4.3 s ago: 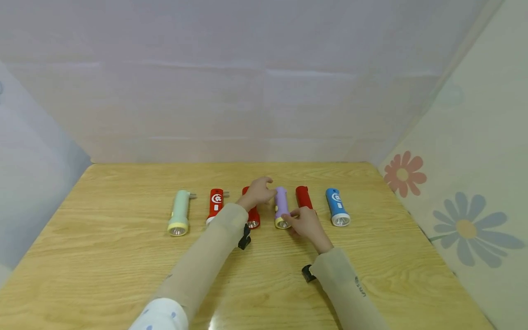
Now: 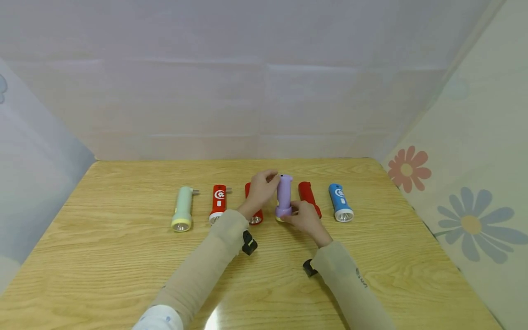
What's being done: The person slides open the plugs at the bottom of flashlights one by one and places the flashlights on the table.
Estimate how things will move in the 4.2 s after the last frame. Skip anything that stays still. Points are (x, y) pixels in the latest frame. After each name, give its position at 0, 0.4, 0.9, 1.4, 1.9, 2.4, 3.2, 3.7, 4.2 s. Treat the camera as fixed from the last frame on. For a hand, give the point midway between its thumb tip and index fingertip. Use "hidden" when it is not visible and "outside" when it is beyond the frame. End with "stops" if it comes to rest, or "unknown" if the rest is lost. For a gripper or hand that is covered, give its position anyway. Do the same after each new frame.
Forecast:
left hand: (285, 174) (288, 177) (289, 180) (292, 184) (293, 189) stops

